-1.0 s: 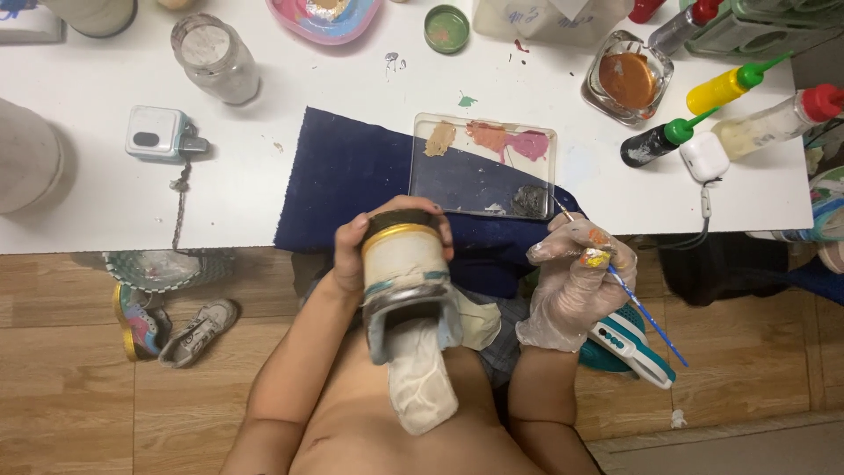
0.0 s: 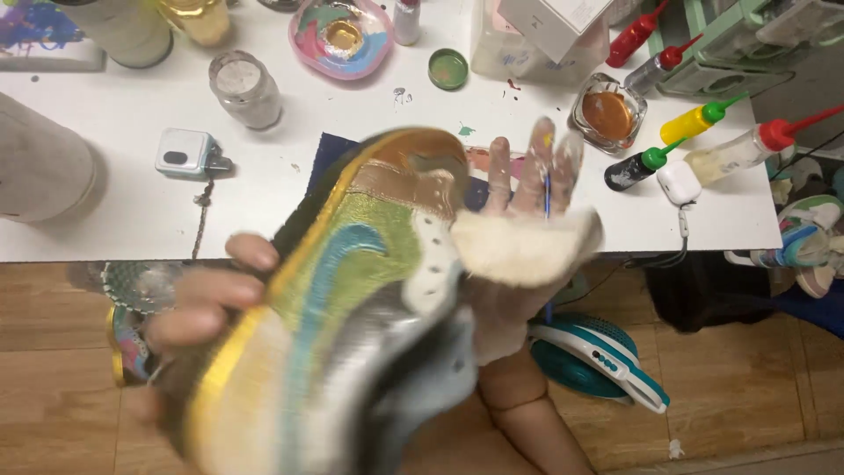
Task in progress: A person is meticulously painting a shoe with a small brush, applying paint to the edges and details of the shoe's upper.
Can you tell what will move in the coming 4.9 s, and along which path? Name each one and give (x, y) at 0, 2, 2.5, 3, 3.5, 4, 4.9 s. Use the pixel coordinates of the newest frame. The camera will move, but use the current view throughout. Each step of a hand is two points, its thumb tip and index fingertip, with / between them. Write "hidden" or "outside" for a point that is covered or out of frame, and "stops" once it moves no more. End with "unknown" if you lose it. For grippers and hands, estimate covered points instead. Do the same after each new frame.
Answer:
multicolored metallic sneaker: (336, 303) (438, 272) (442, 277) (463, 267) (419, 241) (404, 219) (399, 189)
thin blue paintbrush: (549, 211) (618, 173) (663, 251) (690, 258) (671, 241) (653, 224) (617, 224)
left hand: (153, 384)/(221, 330) (431, 205)/(420, 190) (391, 191)/(357, 211) (328, 283)/(311, 184) (347, 224)/(406, 221) (367, 232)/(398, 223) (377, 199)/(390, 177)
right hand: (604, 243)/(567, 156) (602, 166)/(632, 133) (494, 261)/(624, 271) (592, 250)/(683, 239) (497, 266)/(507, 265) (625, 190)/(649, 159) (572, 203)/(564, 211)

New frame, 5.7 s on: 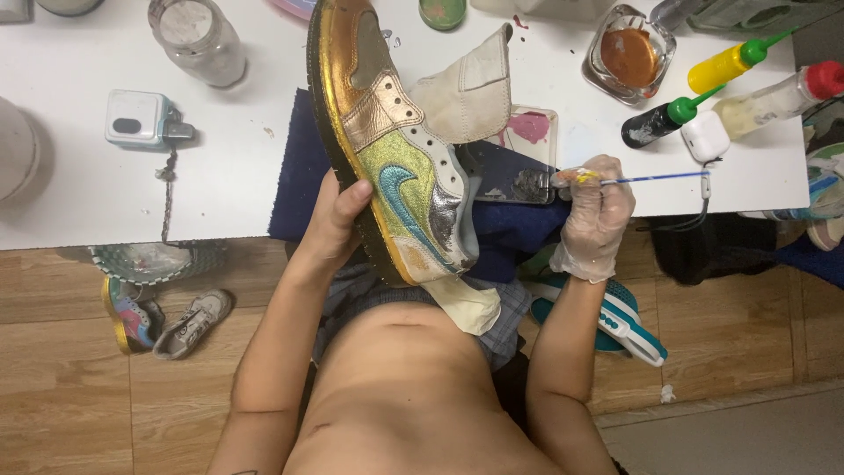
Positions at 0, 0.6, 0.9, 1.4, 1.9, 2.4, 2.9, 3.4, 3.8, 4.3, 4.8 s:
multicolored metallic sneaker: (393, 152) (400, 162) (400, 166) (403, 166) (410, 166) (410, 167) (408, 165) (407, 164) stops
thin blue paintbrush: (622, 179) (660, 190) (595, 317) (564, 324) (539, 321) (551, 328) (551, 333) (567, 327) (558, 336) stops
left hand: (383, 178)/(390, 138) (374, 179)/(393, 143) (374, 181)/(392, 142) (375, 176)/(387, 140) (378, 183)/(378, 124) (379, 184)/(380, 125) (377, 183)/(379, 126) (374, 182)/(378, 128) (371, 181)/(379, 129) stops
right hand: (577, 166)/(557, 181) (633, 177)/(622, 168) (564, 296)/(548, 285) (510, 321)/(509, 279) (498, 313)/(491, 278) (491, 317)/(497, 282) (492, 320)/(503, 288) (514, 330)/(519, 298) (494, 324)/(494, 296) (498, 324)/(485, 292) (504, 331)/(499, 294)

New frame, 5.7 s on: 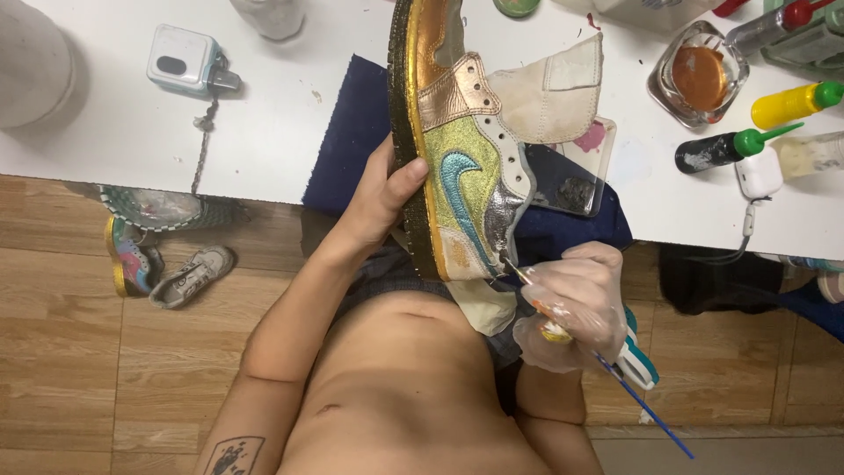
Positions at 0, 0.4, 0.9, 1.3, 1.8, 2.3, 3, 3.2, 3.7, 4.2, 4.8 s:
thin blue paintbrush: (597, 356) (594, 366) (588, 370) (579, 369) (641, 368) (683, 244) (654, 230) (648, 227) (685, 247) (668, 229) (659, 223)
left hand: (429, 162)/(442, 115) (429, 162)/(439, 113) (430, 163)/(441, 113) (430, 162)/(439, 113) (433, 159)/(447, 127) (440, 159)/(452, 145) (436, 158)/(450, 135) (434, 160)/(449, 133) (427, 162)/(444, 128) stops
right hand: (535, 334)/(529, 301) (532, 332)/(520, 304) (534, 339)/(521, 316) (527, 335)/(512, 314) (573, 310)/(565, 296) (645, 218)/(626, 209) (621, 211)/(608, 207) (622, 210)/(609, 203) (663, 221)/(655, 211) (645, 199)/(649, 195) (641, 199)/(643, 190)

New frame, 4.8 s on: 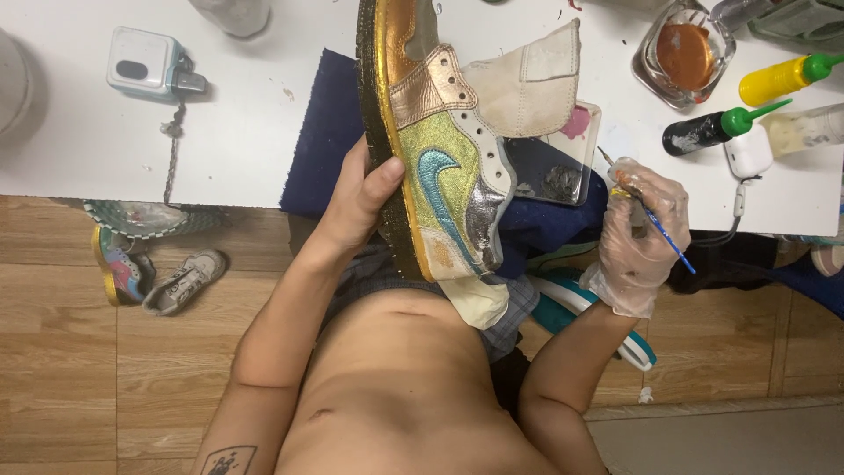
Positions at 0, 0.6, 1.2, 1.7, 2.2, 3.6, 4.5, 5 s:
thin blue paintbrush: (646, 210) (658, 200) (645, 194) (700, 232) (651, 212) (577, 363) (573, 363) (566, 362)
right hand: (628, 186)/(629, 177) (635, 172)/(649, 167) (626, 170)/(637, 161) (664, 206)/(677, 201) (608, 194)/(613, 194) (514, 318)/(520, 320) (528, 328)/(520, 321) (526, 328)/(517, 319)

